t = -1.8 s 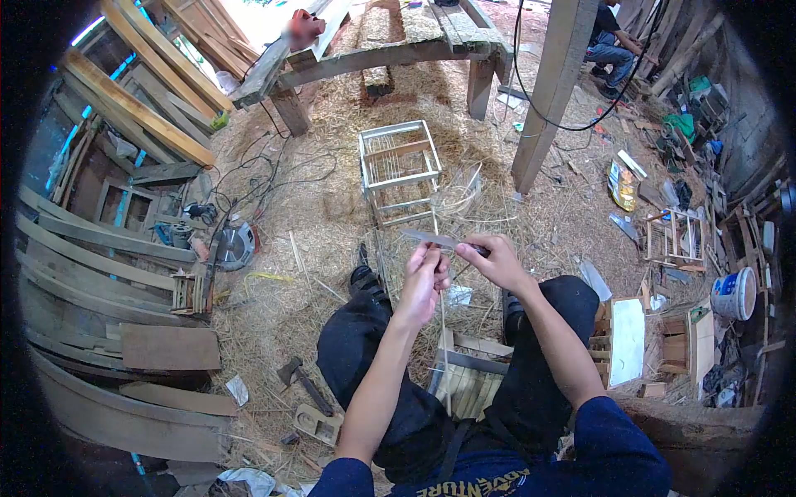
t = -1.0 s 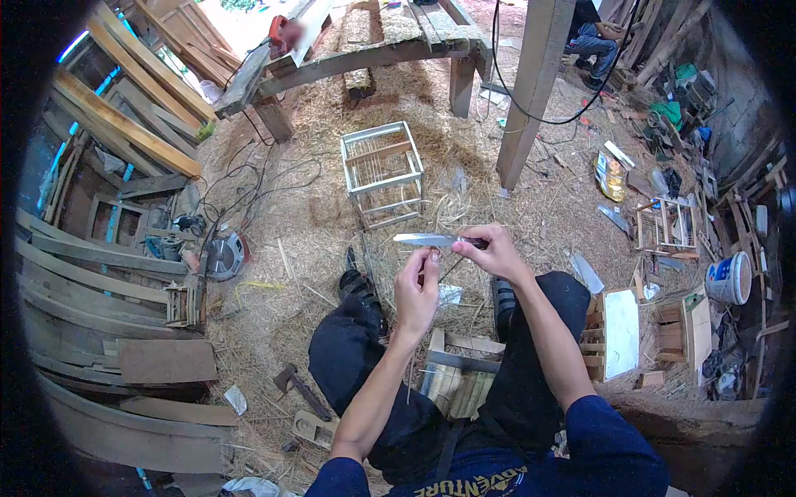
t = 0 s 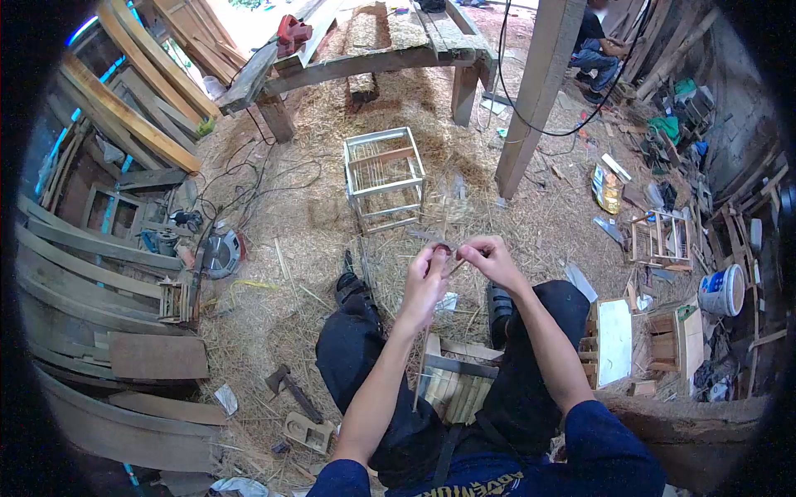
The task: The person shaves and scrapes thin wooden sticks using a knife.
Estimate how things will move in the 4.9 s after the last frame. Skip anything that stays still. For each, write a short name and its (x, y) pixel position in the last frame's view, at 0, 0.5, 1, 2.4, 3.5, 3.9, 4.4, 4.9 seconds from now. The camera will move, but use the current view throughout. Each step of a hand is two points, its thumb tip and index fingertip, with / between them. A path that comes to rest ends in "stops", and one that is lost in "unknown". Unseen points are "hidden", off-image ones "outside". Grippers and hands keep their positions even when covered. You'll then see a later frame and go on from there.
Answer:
knife with dark handle: (445, 244) (452, 237) (446, 250) (453, 254) (439, 250) (466, 252) (460, 249) (445, 251)
thin wooden stick: (427, 333) (422, 320) (421, 327) (434, 340) (425, 342) (434, 347) (430, 350) (429, 339)
left hand: (444, 250)/(452, 249) (440, 249)/(447, 248) (444, 259)/(451, 265) (452, 263)/(453, 273) (448, 266)/(451, 260) (458, 268)/(462, 263) (449, 266)/(454, 276) (449, 262)/(452, 260)
right hand: (458, 251)/(459, 258) (462, 246)/(463, 247) (455, 258)/(474, 258) (468, 261)/(481, 257) (456, 261)/(478, 265) (475, 260)/(496, 258) (471, 257)/(489, 270) (456, 258)/(461, 265)

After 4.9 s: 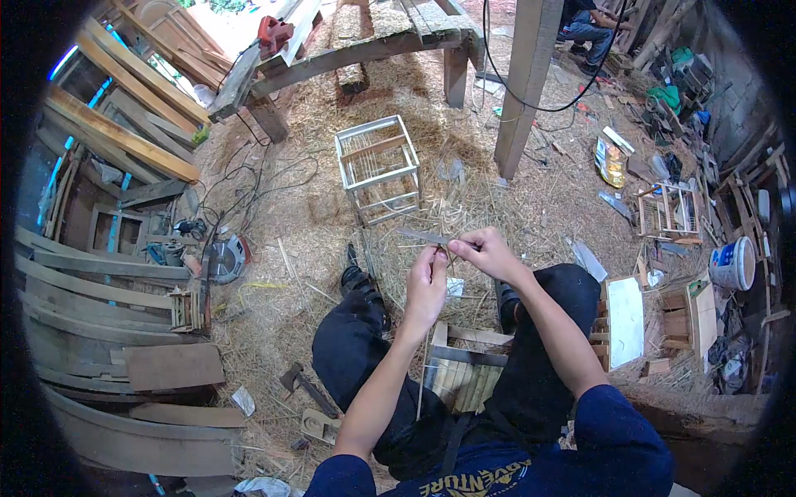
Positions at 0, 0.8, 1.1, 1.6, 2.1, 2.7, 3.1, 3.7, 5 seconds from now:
knife with dark handle: (442, 240) (450, 218) (412, 172) (409, 152) (397, 148) stops
thin wooden stick: (428, 333) (414, 325) (391, 270) (376, 202) (369, 170) (367, 176) (395, 215) (440, 265) (374, 233)
left hand: (443, 253)/(447, 250) (435, 235)/(441, 247) (380, 189)/(387, 197) (372, 153)/(382, 160) (367, 140)/(376, 146) (373, 142)/(381, 148) (411, 165)/(418, 175) (469, 207)/(474, 219) (418, 196)/(415, 198)
right hand: (449, 248)/(457, 254) (465, 230)/(486, 229) (427, 176)/(435, 184) (412, 160)/(415, 149) (403, 157)/(401, 143) (398, 141)/(400, 119) (421, 158)/(405, 142) (483, 190)/(477, 178) (444, 182)/(448, 173)

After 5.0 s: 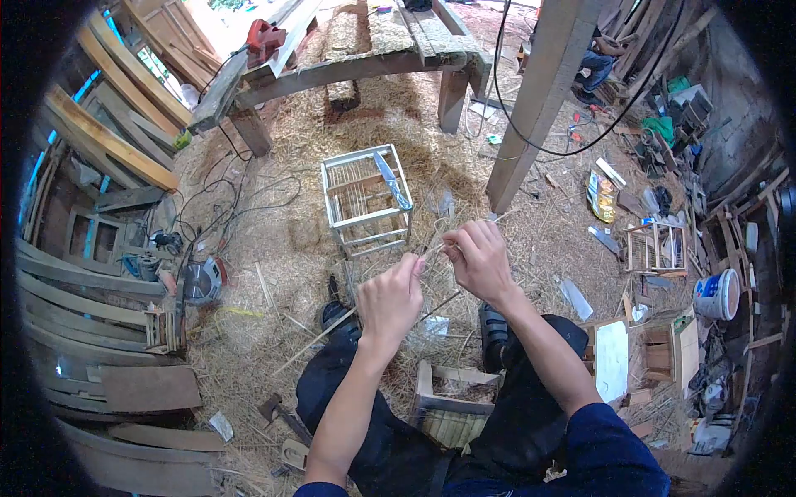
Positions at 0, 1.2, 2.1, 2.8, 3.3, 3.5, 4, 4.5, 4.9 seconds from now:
knife with dark handle: (392, 181) (392, 181) (392, 181) (392, 181) (392, 181) (392, 181) (386, 173) (400, 158) (416, 166)
thin wooden stick: (367, 303) (421, 280) (351, 296) (363, 268) (356, 234) (346, 228) (344, 213) (355, 198) (389, 209)
left hand: (419, 264)/(413, 265) (452, 273)/(446, 271) (412, 270)/(410, 260) (405, 249)/(401, 244) (377, 223)/(378, 218) (358, 217)/(358, 210) (356, 198)/(356, 197) (363, 186)/(359, 183) (394, 191)/(392, 185)
right hand: (447, 248)/(453, 239) (469, 232)/(467, 256) (448, 270)/(456, 251) (448, 232)/(447, 226) (427, 190)/(426, 183) (412, 187)/(412, 175) (393, 195)/(394, 170) (408, 178)/(412, 153) (426, 178)/(428, 165)

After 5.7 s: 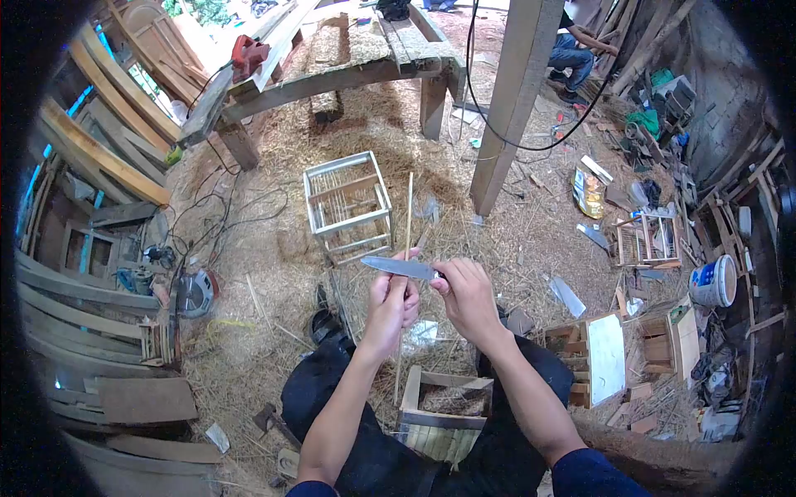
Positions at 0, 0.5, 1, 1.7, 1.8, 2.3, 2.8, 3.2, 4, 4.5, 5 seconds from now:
knife with dark handle: (410, 270) (421, 273) (413, 261) (427, 298) (430, 290) (474, 241) (421, 290) (462, 257) (431, 295) (444, 302) (550, 221)
thin wooden stick: (404, 288) (424, 285) (427, 282) (434, 285) (431, 286) (429, 297) (431, 313) (428, 319) (437, 305) (451, 306) (433, 317)
left hand: (405, 265)/(417, 251) (420, 260)/(430, 259) (428, 263)/(432, 267) (436, 297)/(437, 285) (439, 295)/(442, 290) (433, 292)/(437, 300) (432, 301)/(436, 311) (437, 309)/(439, 321) (444, 295)/(448, 306) (452, 311)/(458, 306) (447, 310)/(452, 319)
right hand: (433, 282)/(439, 270) (451, 285)/(453, 271) (444, 273)/(447, 260) (450, 302)/(462, 283) (452, 295)/(465, 277) (484, 252)/(502, 242) (446, 300)/(460, 288) (477, 272)/(493, 259) (451, 309)/(468, 302) (462, 316)/(473, 299) (557, 236)/(561, 243)

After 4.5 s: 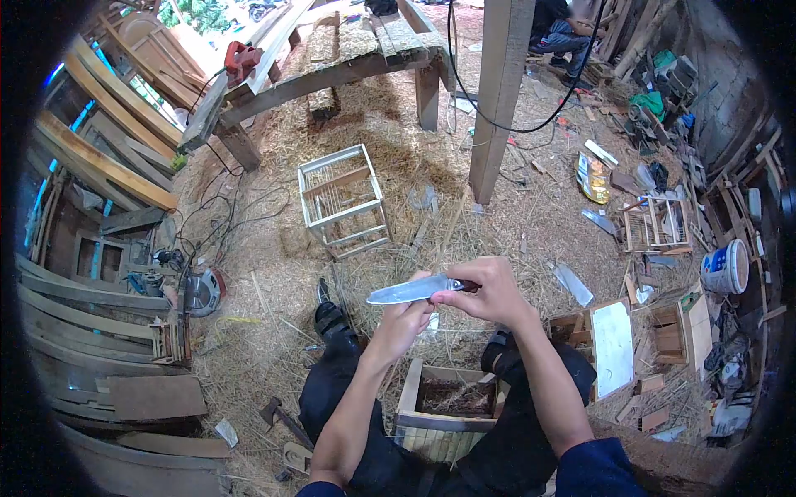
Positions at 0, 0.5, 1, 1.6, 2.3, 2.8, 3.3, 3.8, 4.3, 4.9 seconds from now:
knife with dark handle: (423, 288) (535, 200) (435, 287) (485, 245) (480, 242) (451, 261) (435, 268) (434, 279) (538, 213) (449, 269)
thin wooden stick: (429, 292) (409, 303) (443, 292) (428, 297) (427, 310) (426, 294) (431, 291) (436, 299) (422, 280) (435, 283)
left hand: (430, 297)/(436, 291) (421, 295)/(430, 305) (446, 291)/(451, 281) (428, 302)/(436, 312) (434, 305)/(440, 310) (433, 295)/(439, 300) (439, 287)/(442, 268) (445, 288)/(450, 269) (428, 276)/(432, 255) (438, 279)/(445, 253)
right hand: (436, 301)/(450, 284) (541, 215)/(547, 223) (446, 299)/(462, 291) (484, 265)/(505, 259) (486, 258)/(508, 259) (473, 264)/(493, 269) (452, 278)/(457, 272) (454, 288)/(464, 272) (548, 235)/(549, 235) (465, 279)/(474, 262)

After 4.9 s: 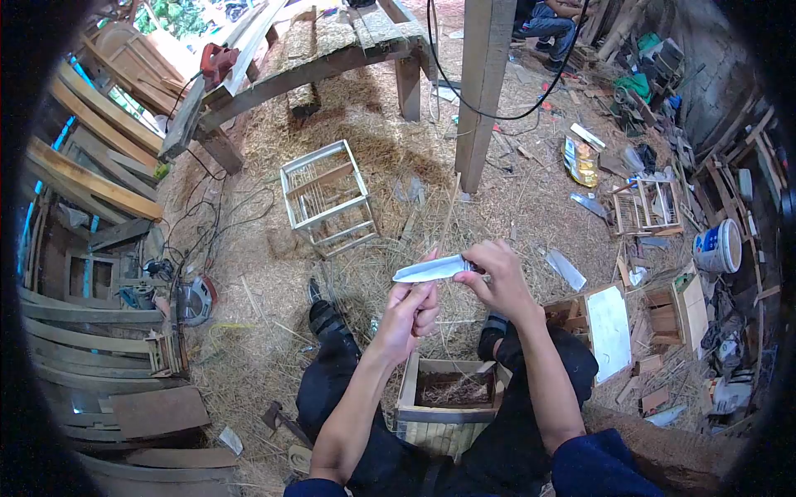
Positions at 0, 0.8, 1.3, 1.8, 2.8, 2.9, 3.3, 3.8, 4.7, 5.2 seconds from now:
knife with dark handle: (440, 267) (428, 294) (458, 227) (434, 274) (446, 257) (458, 261) (461, 243) (424, 265) (425, 278) (435, 253)
thin wooden stick: (427, 283) (428, 294) (400, 290) (424, 291) (393, 327) (368, 300) (384, 189) (423, 195) (438, 227) (401, 287)
left hand: (429, 279)/(435, 251) (437, 298)/(437, 273) (402, 288)/(400, 260) (420, 294)/(426, 270) (427, 283)/(450, 278) (420, 276)/(451, 276) (450, 269)/(448, 265) (418, 265)/(425, 272) (413, 296)/(422, 306) (398, 286)/(410, 291)
right hand: (457, 277)/(466, 258) (447, 298)/(455, 280) (475, 248)/(479, 250) (450, 280)/(459, 270) (462, 274)/(465, 261) (463, 274)/(468, 268) (454, 265)/(453, 268) (444, 282)/(445, 268) (451, 277)/(451, 256) (456, 268)/(461, 250)

